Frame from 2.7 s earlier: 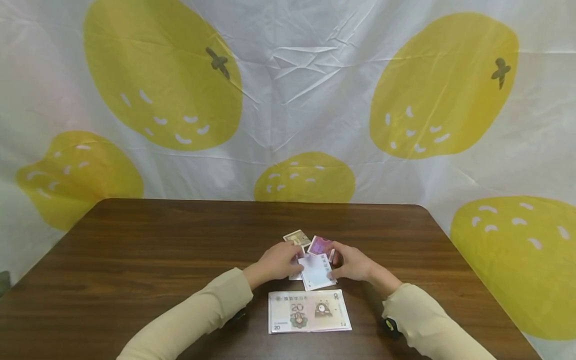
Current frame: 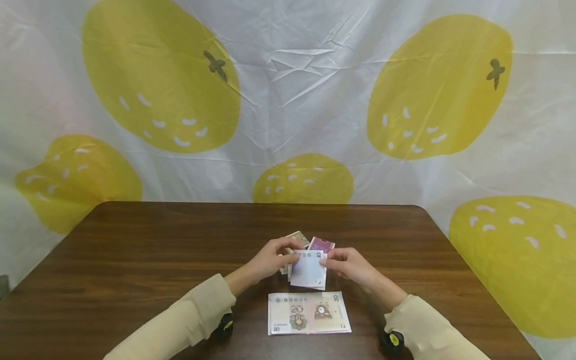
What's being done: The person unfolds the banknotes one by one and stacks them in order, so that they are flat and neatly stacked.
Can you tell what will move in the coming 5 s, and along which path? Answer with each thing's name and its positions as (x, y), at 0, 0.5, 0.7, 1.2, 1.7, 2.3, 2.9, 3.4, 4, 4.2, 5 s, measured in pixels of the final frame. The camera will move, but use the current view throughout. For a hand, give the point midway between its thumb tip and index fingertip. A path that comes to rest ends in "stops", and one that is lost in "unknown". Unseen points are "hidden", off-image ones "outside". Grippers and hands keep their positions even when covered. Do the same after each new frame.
blue 10 banknote: (308, 270) (312, 273) (313, 274) (308, 274) (306, 275) (307, 293) (309, 311) stops
left hand: (304, 250) (302, 253) (301, 252) (296, 247) (289, 254) (289, 273) (289, 289) (286, 288) (286, 276) (287, 264) (294, 258)
right hand: (324, 259) (325, 258) (326, 258) (329, 256) (333, 258) (335, 272) (335, 285) (334, 288) (334, 278) (333, 268) (317, 257)

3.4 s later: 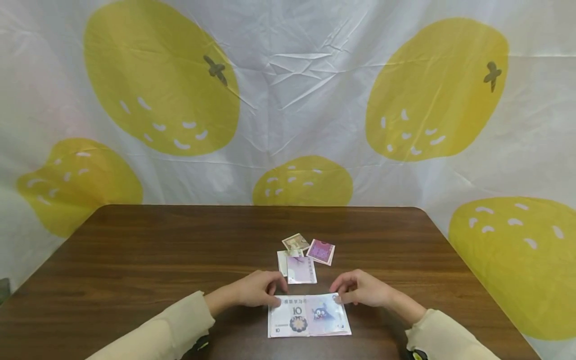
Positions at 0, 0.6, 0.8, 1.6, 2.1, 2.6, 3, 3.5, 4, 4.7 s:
light purple 5 banknote: (301, 269) (301, 269) (301, 269) (301, 269) (302, 270) (301, 270) (302, 271) (302, 274) (304, 267) (303, 247)
left hand: (286, 291) (286, 278) (287, 266) (293, 260) (295, 263) (294, 264) (295, 264) (294, 255) (295, 251) (291, 243)
right hand: (334, 290) (334, 280) (332, 269) (317, 259) (314, 260) (314, 262) (316, 261) (316, 257) (317, 251) (320, 246)

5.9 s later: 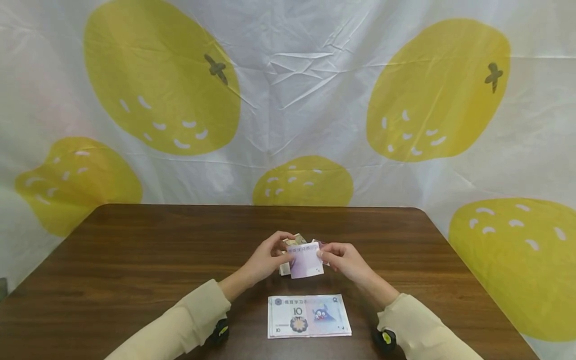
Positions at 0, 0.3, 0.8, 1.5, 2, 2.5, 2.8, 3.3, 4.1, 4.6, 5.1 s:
light purple 5 banknote: (305, 260) (306, 263) (307, 263) (300, 267) (303, 271) (306, 288) (306, 301) (307, 313) stops
left hand: (298, 244) (298, 249) (297, 251) (294, 247) (289, 254) (293, 268) (293, 281) (291, 292) (291, 293) (290, 273) (283, 254)
right hand: (321, 251) (320, 252) (321, 254) (329, 253) (333, 259) (336, 277) (340, 290) (341, 301) (341, 303) (335, 276) (330, 258)

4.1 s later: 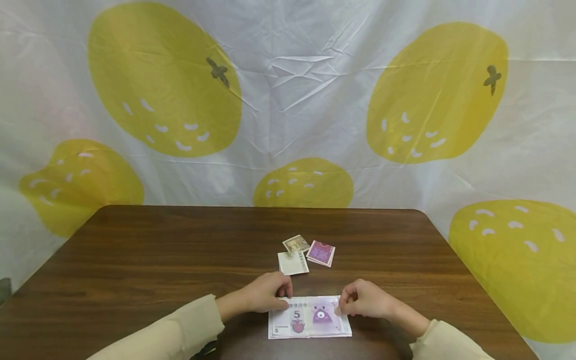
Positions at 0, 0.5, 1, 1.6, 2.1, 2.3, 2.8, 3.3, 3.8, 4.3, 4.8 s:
pale green 1 banknote: (292, 263) (292, 263) (292, 263) (294, 263) (295, 266) (294, 267) (296, 269) (303, 268) (305, 260) (306, 254) (305, 263)
left hand: (291, 294) (291, 274) (283, 255) (284, 254) (285, 258) (285, 258) (284, 256) (286, 253) (286, 250) (289, 252) (296, 245)
right hand: (341, 303) (335, 276) (331, 259) (320, 255) (314, 256) (313, 257) (312, 260) (315, 262) (316, 256) (318, 248) (319, 252)

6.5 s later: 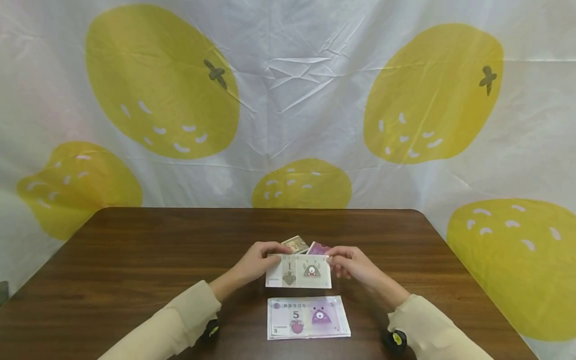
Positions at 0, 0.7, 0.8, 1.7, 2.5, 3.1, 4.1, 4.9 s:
pale green 1 banknote: (299, 271) (305, 297) (306, 301) (306, 316) stops
left hand: (290, 250) (294, 277) (295, 281) (294, 293) (294, 267) (301, 253) (306, 257) (304, 246)
right hand: (328, 255) (332, 277) (333, 280) (335, 296) (334, 257) (333, 248) (333, 249) (321, 245)

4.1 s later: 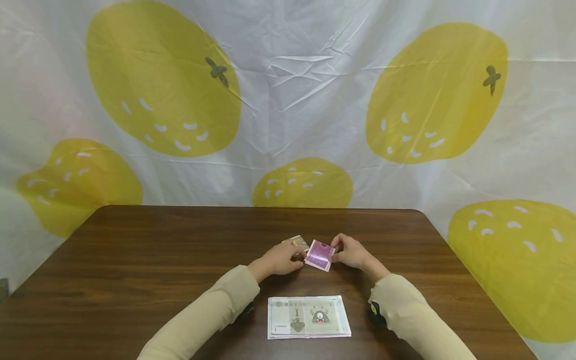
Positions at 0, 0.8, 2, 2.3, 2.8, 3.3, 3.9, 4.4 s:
small magenta banknote: (320, 255) (311, 258) (314, 247) (312, 252) (313, 262) (313, 265) (308, 266) (307, 273)
left hand: (306, 257) (304, 245) (303, 241) (306, 236) (308, 245) (304, 247) (296, 247) (291, 254)
right hand: (333, 249) (321, 245) (329, 243) (328, 246) (326, 250) (326, 250) (330, 249) (331, 254)

